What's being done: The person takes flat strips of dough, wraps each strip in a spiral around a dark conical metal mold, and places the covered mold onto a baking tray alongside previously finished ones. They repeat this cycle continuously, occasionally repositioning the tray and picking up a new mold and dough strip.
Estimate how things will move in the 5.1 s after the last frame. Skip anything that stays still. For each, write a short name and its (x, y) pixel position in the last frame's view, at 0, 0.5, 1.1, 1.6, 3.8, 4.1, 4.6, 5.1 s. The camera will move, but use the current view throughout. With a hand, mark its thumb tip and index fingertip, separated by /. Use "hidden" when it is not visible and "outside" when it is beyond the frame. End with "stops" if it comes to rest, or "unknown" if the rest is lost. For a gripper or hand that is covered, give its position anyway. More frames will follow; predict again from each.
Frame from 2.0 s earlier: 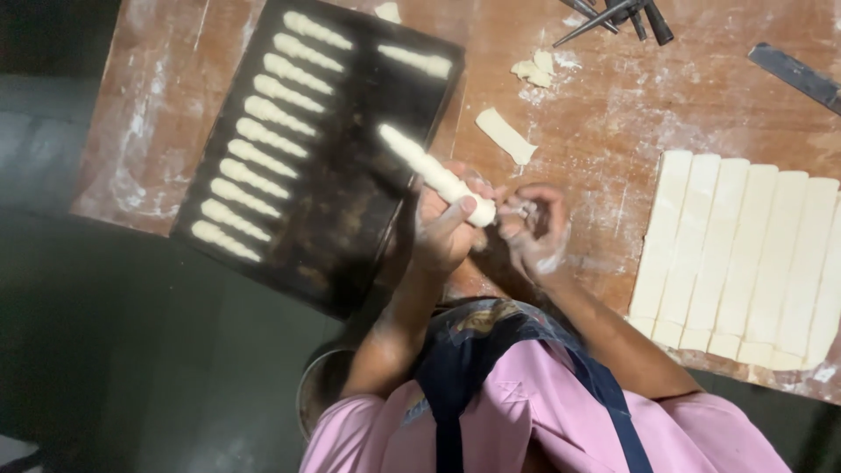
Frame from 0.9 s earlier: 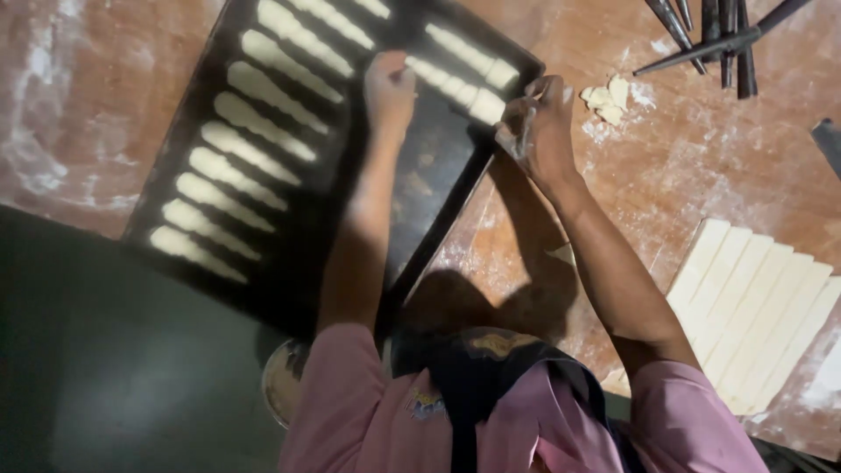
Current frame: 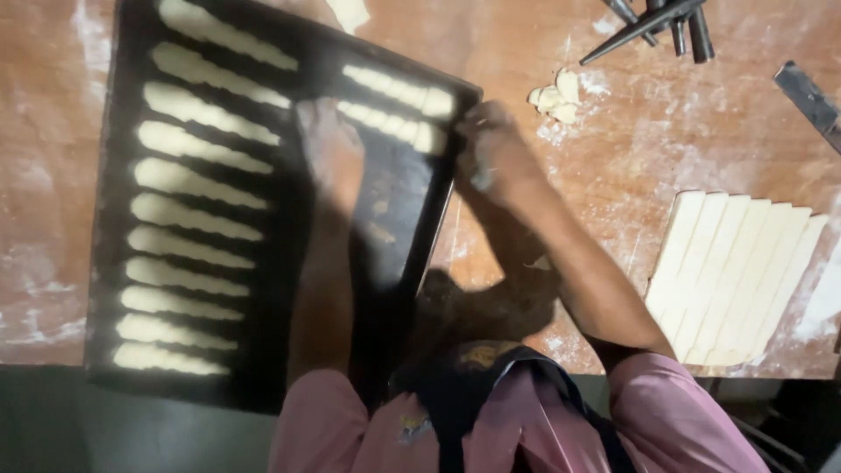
cone mold with dough spiral: hidden hidden (488, 345) (582, 242) outside outside outside (580, 459)
flat dough strip: (670, 263) (670, 263) (670, 263) (693, 336) (658, 368) (706, 386) (721, 406) (724, 405)
left hand: (345, 122)/(341, 107) (377, 156)/(360, 125) (516, 301)/(512, 293) (631, 355)/(632, 328) outside outside/(556, 468) outside/(578, 462) (611, 467)/(599, 463)

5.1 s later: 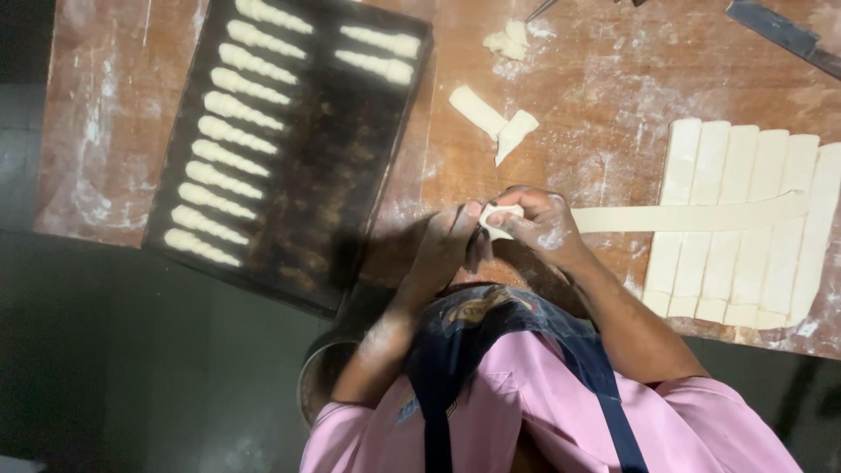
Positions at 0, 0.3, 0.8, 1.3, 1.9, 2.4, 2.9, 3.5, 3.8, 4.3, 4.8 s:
cone mold with dough spiral: (477, 239) (494, 227) (485, 208) (473, 200) (446, 187) (508, 181) (507, 178) (533, 160) (542, 157) (547, 150) (550, 150)
flat dough strip: (631, 218) (649, 215) (650, 223) (642, 235) (610, 240) (609, 230) (609, 226) (607, 228) (608, 226) (607, 223) (604, 232)
left hand: (483, 213)/(486, 230) (494, 234)/(492, 248) (471, 234)/(479, 239) (462, 239)/(450, 233) (424, 231)/(436, 230) (474, 218)/(465, 212) (460, 220)/(480, 247) (469, 217)/(467, 215) (481, 220)/(479, 208) (478, 208)/(489, 220) (488, 205)/(493, 216)
right hand: (495, 217)/(493, 211) (501, 220)/(498, 187) (475, 204)/(473, 183) (466, 207)/(461, 180) (431, 208)/(427, 182) (483, 200)/(489, 169) (489, 223)/(484, 178) (491, 204)/(492, 170) (490, 209)/(495, 174) (495, 207)/(492, 169) (501, 196)/(495, 167)

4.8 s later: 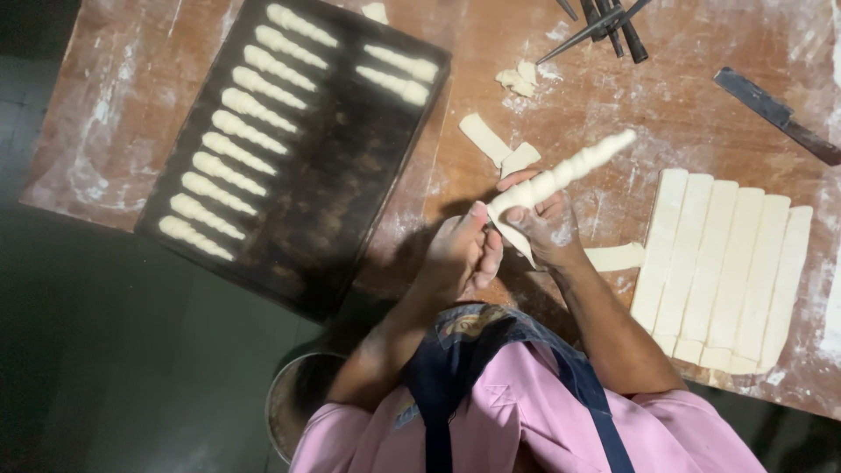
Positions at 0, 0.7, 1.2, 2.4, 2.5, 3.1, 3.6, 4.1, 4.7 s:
cone mold with dough spiral: (559, 176) (559, 191) (517, 197) (451, 197) (452, 196) (423, 173) (370, 121) (372, 111) (397, 107)
flat dough strip: (602, 259) (591, 261) (593, 259) (560, 253) stops
left hand: (496, 222)/(497, 235) (487, 235)/(481, 226) (456, 220)/(456, 225) (474, 240)/(480, 206) (474, 239)/(479, 204) (391, 175)/(373, 135) (338, 108)/(331, 103) (337, 105)/(335, 105) (339, 95)/(334, 81)
right hand: (510, 214)/(505, 188) (505, 231)/(501, 194) (479, 243)/(474, 229) (499, 213)/(480, 186) (507, 205)/(478, 187) (483, 211)/(488, 197) (409, 143)/(416, 124) (408, 123)/(412, 119) (561, 50)/(555, 30)

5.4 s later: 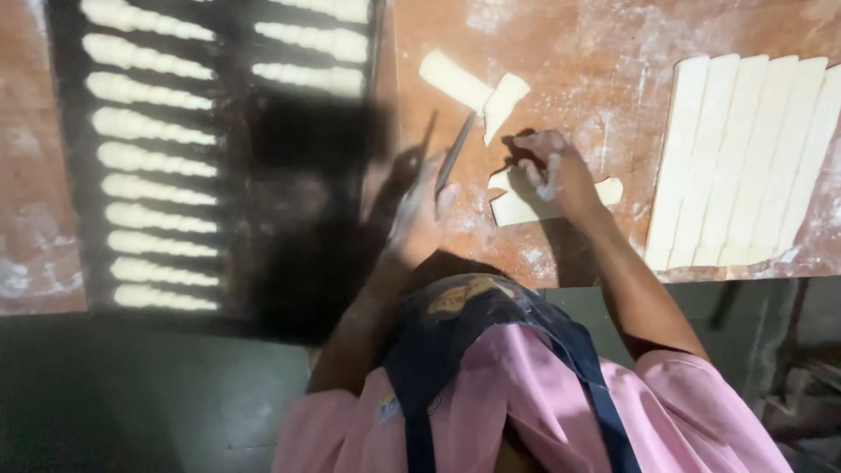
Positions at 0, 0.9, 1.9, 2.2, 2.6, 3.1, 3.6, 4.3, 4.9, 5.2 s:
cone mold with dough spiral: (452, 158) (491, 244) (548, 267) (553, 275) (572, 271) (587, 247) (609, 253) (638, 236) (623, 210) (616, 210)
flat dough strip: (526, 205) (506, 211) (552, 208) (558, 206) (580, 194) (587, 195) (599, 201) (611, 192) (601, 171) (595, 170)
left hand: (453, 188)/(444, 151) (494, 238)/(494, 218) (544, 279)/(541, 288) (542, 280)/(545, 295) (554, 294)/(557, 301) (548, 292)/(542, 271) (545, 281)/(554, 289) (546, 292)/(559, 298) (534, 280)/(547, 274) (549, 290)/(536, 262)
right hand: (517, 154)/(514, 141) (513, 220)/(528, 193) (542, 251)/(544, 231) (560, 266)/(552, 240) (567, 266)/(561, 237) (561, 258)/(566, 224) (576, 292)/(568, 246) (570, 285)/(564, 237) (559, 268)/(555, 207) (558, 271)/(548, 209)

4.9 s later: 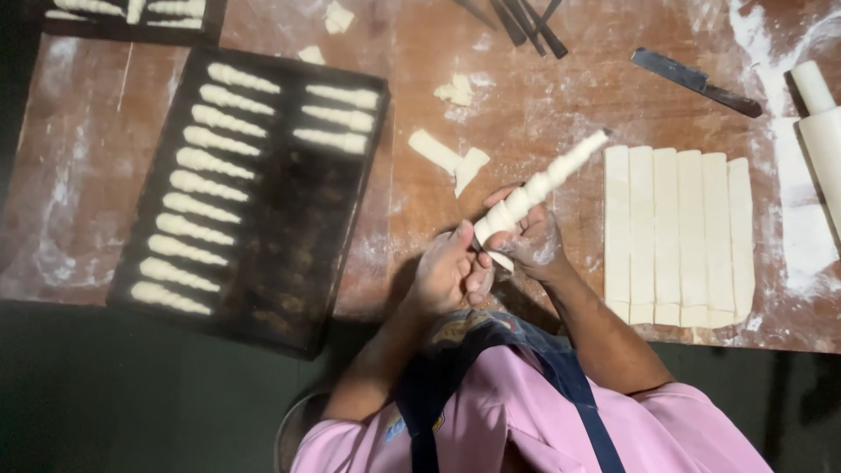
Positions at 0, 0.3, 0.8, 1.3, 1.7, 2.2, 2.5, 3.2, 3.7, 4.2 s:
cone mold with dough spiral: (536, 189) (529, 188) (526, 191) (523, 191) (533, 202) (478, 204) (451, 207) (417, 205) (424, 220) (377, 213)
flat dough strip: (536, 189) (529, 188) (526, 191) (523, 191) (533, 202) (478, 204) (452, 212) (417, 205) (424, 220) (377, 213)
small dough offcut: hidden hidden hidden hidden hidden hidden (493, 260) (522, 241) (539, 230) (539, 230)
left hand: (470, 235)/(487, 246) (482, 243)/(478, 235) (482, 243)/(468, 225) (487, 243)/(471, 223) (453, 221)/(462, 249) (459, 231)/(466, 226) (452, 240)/(464, 223) (442, 246)/(448, 223) (451, 269)/(465, 226) (406, 247)/(406, 202)
right hand: (494, 237)/(495, 202) (493, 238)/(490, 204) (501, 225)/(493, 203) (505, 209)/(487, 208) (486, 244)/(484, 202) (464, 262)/(464, 244) (475, 256)/(476, 246) (503, 238)/(499, 220) (479, 239)/(449, 204) (436, 262)/(453, 240)

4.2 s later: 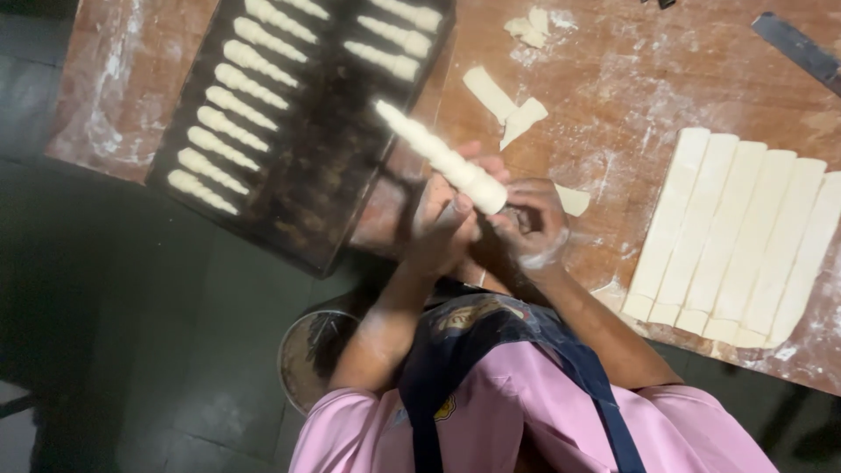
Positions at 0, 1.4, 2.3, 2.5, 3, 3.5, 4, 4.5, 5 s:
cone mold with dough spiral: (442, 156) (359, 69) (390, 74) stops
dark metal cone mold: hidden hidden (536, 103) (494, 167) (486, 181) (477, 196) (468, 211) (490, 200) (381, 210)
flat dough strip: (442, 156) (365, 78) (385, 84) stops
flat dough strip: (666, 223) (666, 223) (666, 223) (666, 223) (685, 220) (735, 203) (554, 191) (549, 200) (609, 220)
left hand: (459, 198)/(466, 146) (339, 85)/(335, 78) (485, 97)/(484, 77) (507, 155)/(508, 151) (623, 159)/(618, 131) (603, 187)/(600, 177) (488, 227)/(494, 224) (490, 232)/(492, 220) (404, 212)/(411, 203)
right hand: (484, 219)/(509, 198) (421, 100)/(425, 95) (546, 112)/(546, 111) (564, 164)/(557, 160) (748, 136)/(748, 117) (836, 176)/outside (593, 173)/(612, 159) (517, 218)/(518, 212) outside

